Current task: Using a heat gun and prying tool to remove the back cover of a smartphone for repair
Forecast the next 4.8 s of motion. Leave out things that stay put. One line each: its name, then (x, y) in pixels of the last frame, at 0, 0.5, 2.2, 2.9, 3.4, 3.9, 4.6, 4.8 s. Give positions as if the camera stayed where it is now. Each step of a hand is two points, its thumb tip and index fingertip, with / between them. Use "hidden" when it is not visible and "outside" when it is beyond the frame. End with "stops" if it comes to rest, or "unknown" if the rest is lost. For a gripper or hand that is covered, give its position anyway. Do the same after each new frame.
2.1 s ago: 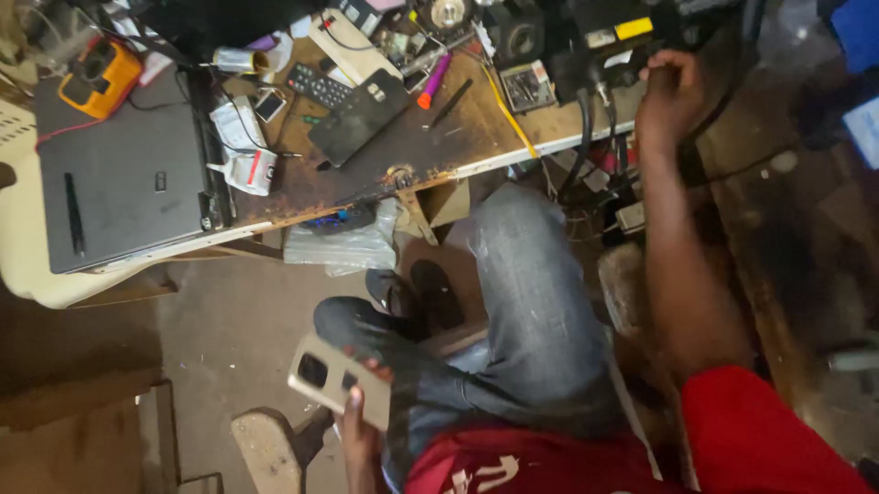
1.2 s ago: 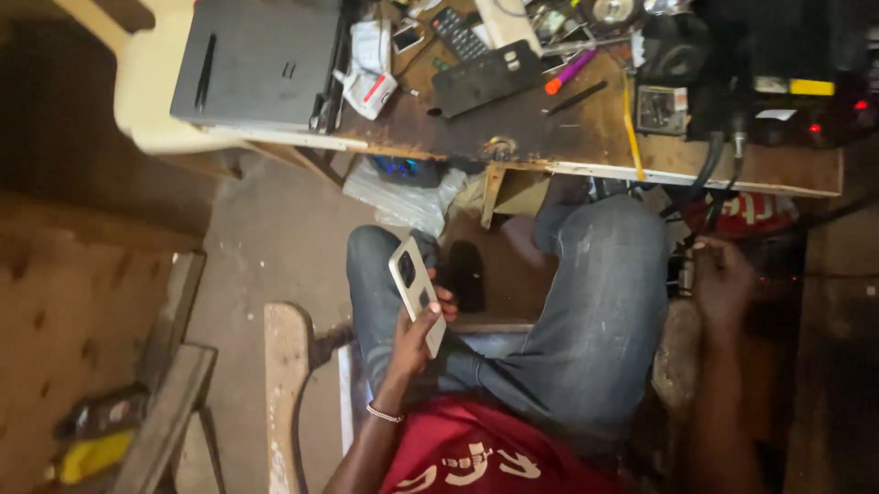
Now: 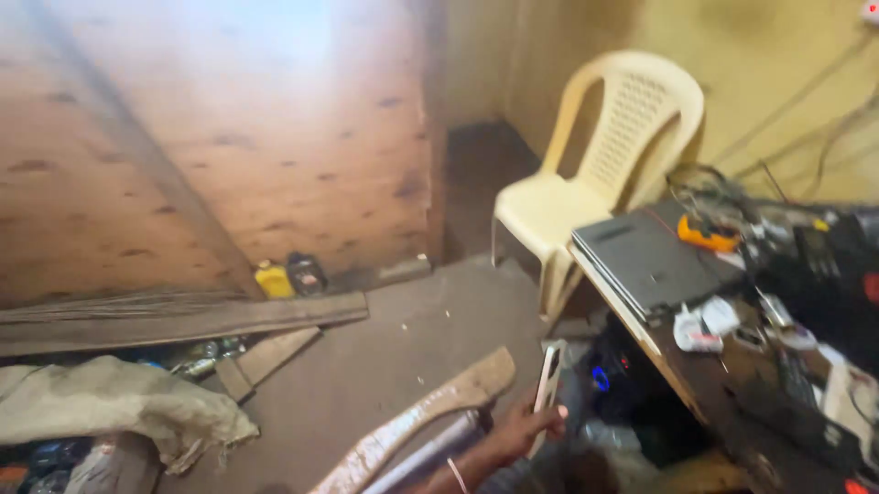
white smartphone: (547, 395) (542, 377) (548, 394) outside outside outside outside outside
left hand: (563, 411)/(562, 389) (559, 394)/(557, 373) (566, 413)/(567, 388) outside outside outside outside outside

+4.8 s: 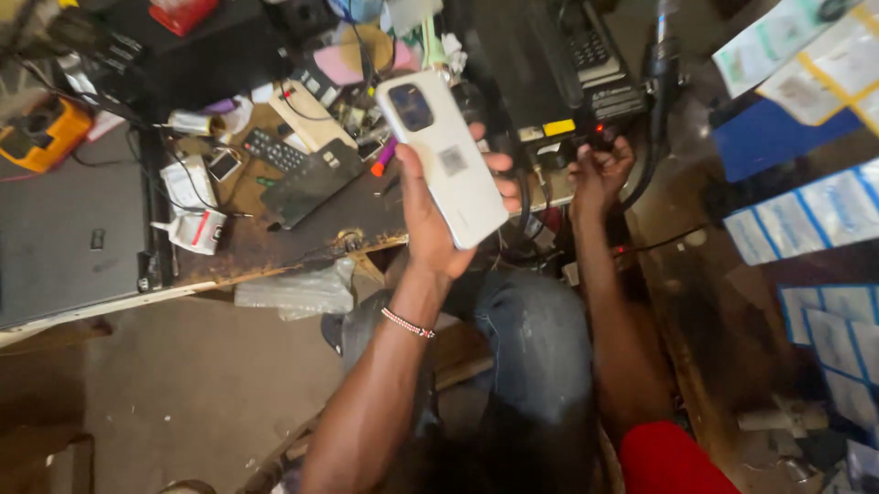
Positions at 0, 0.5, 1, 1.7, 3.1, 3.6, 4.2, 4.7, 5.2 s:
white smartphone: (442, 158) (406, 147) (352, 154) (386, 159) (397, 170) (412, 195) (304, 209) stops
black heat gun: (662, 71) (662, 71) (662, 71) (662, 71) (683, 87) (614, 219) (360, 328) (300, 325) (329, 300)
left hand: (399, 151)/(484, 128) (370, 151)/(457, 140) (313, 163)/(395, 135) (354, 167)/(425, 146) (346, 172)/(441, 152) (361, 187)/(458, 179) (247, 205)/(332, 169) (242, 204)/(327, 168) (240, 206)/(338, 169)
right hand: (586, 146)/(618, 144) (663, 146)/(634, 140) (607, 152)/(609, 149) (592, 152)/(591, 157) (687, 136)/(701, 123) (710, 203)/(688, 121) (482, 239)/(543, 312) (482, 296)/(463, 266) (472, 330)/(473, 270)

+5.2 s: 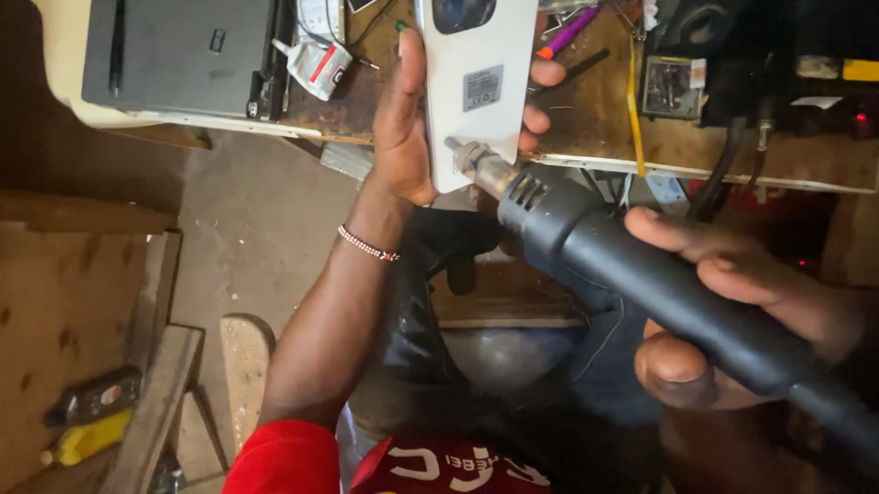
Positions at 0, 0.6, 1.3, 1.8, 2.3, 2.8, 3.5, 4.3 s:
white smartphone: (478, 82) (460, 84) (452, 80) (451, 79) stops
black heat gun: (646, 274) (623, 293) (618, 293) (640, 285) (673, 267) (692, 260) (691, 255) (702, 246)
left hand: (401, 41)/(537, 33) (381, 33)/(523, 17) (370, 28)/(510, 13) (371, 31)/(504, 23) (360, 31)/(503, 12) (355, 27)/(499, 4) (354, 28)/(502, 3) (363, 30)/(509, 12)
right hand: (659, 334)/(721, 260) (643, 344)/(696, 285) (647, 355)/(702, 289) (678, 338)/(738, 283) (731, 318)/(780, 261) (757, 300)/(800, 252) (743, 290)/(796, 243) (765, 289)/(820, 239)

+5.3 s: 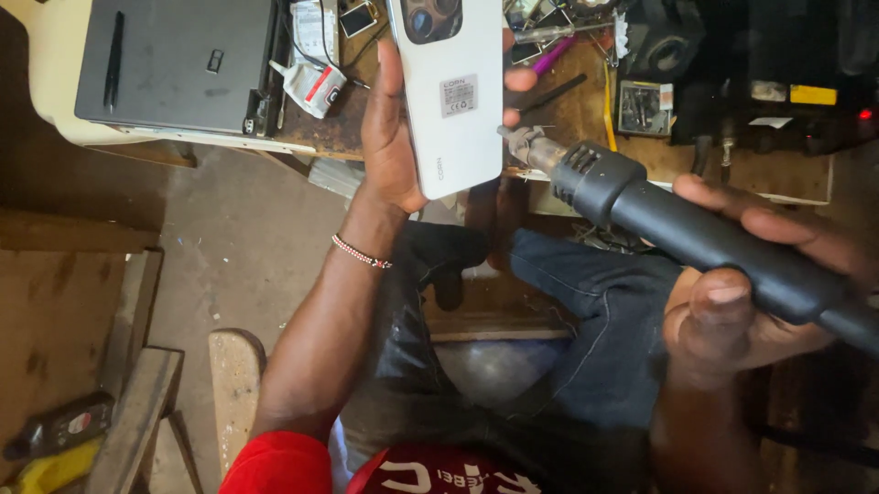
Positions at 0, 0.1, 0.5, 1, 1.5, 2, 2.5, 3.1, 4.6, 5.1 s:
white smartphone: (450, 88) (454, 90) (464, 95) (479, 98) (489, 102) (493, 108) (496, 109) (499, 112) (499, 114) (489, 104)
black heat gun: (680, 229) (682, 230) (690, 219) (701, 206) (730, 185) (747, 172) (747, 172) (740, 175) (672, 217) (641, 235)
left hand: (381, 49)/(505, 39) (384, 50)/(508, 43) (401, 57)/(518, 60) (419, 67)/(514, 83) (436, 73)/(527, 87) (446, 82)/(529, 91) (451, 85)/(531, 95) (463, 88)/(533, 97) (463, 84)/(530, 111) (441, 68)/(530, 92)
right hand: (732, 270)/(771, 225) (732, 271)/(775, 225) (742, 267)/(788, 225) (757, 260)/(799, 213) (790, 261)/(839, 201) (805, 247)/(848, 192) (801, 252)/(846, 189) (803, 255)/(849, 201) (735, 286)/(777, 223) (700, 290)/(738, 236)

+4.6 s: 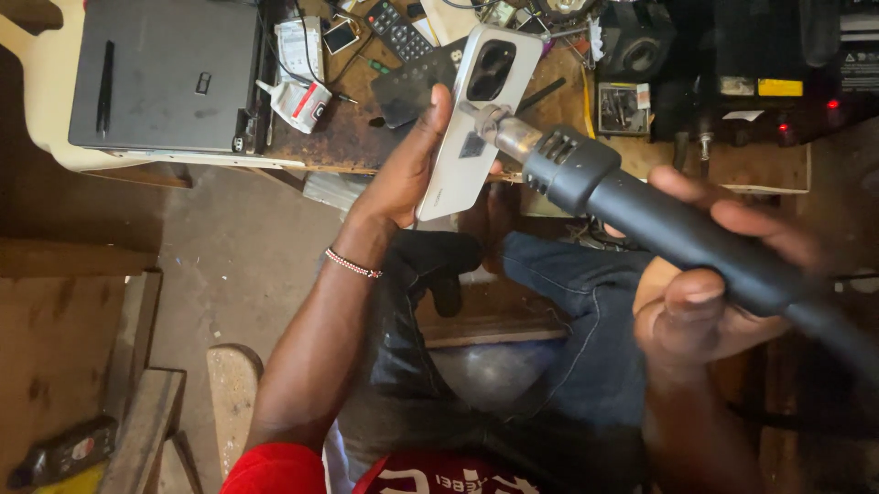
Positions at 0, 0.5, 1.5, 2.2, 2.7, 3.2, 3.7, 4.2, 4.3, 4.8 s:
white smartphone: (477, 122) (466, 112) (430, 95) (424, 98) (421, 96) (413, 98) (412, 97) (414, 98) (416, 98) (424, 100)
black heat gun: (639, 213) (612, 231) (562, 262) (577, 258) (596, 248) (622, 242) (627, 240) (630, 235) (630, 231) (623, 224)
left hand: (439, 95)/(507, 118) (416, 81)/(506, 100) (370, 64)/(474, 70) (363, 63)/(473, 64) (355, 61)/(473, 61) (338, 68)/(470, 55) (337, 66)/(467, 54) (341, 64)/(469, 56) (342, 64)/(470, 56) (352, 64)/(478, 62)
right hand: (699, 275)/(737, 213) (669, 281)/(703, 227) (601, 309)/(630, 249) (617, 300)/(651, 243) (641, 285)/(678, 235) (672, 272)/(713, 232) (675, 267)/(715, 226) (683, 261)/(723, 225) (682, 262)/(724, 226) (668, 258)/(708, 223)

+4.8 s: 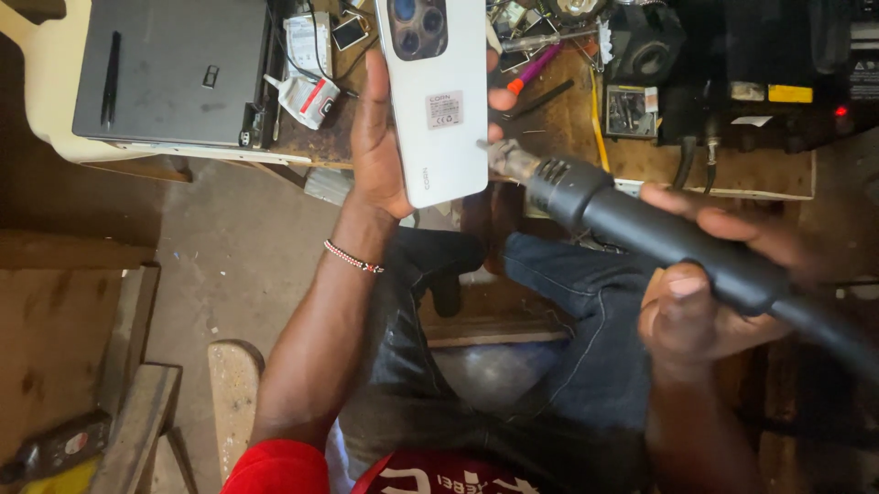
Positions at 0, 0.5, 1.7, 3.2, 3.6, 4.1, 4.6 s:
white smartphone: (438, 97) (457, 102) (473, 111) (483, 124) stops
black heat gun: (637, 225) (607, 237) (684, 183) (694, 180) (680, 185) (660, 206) (643, 220)
left hand: (368, 59)/(493, 60) (399, 70)/(505, 78) (418, 83)/(516, 92) (445, 95)/(520, 112) (451, 99)/(522, 116) (451, 96)/(517, 111) (451, 95)/(508, 99)
right hand: (683, 260)/(723, 225) (662, 279)/(697, 233) (734, 243)/(788, 196) (748, 259)/(799, 200) (731, 268)/(784, 204) (720, 279)/(761, 217) (707, 282)/(740, 224)

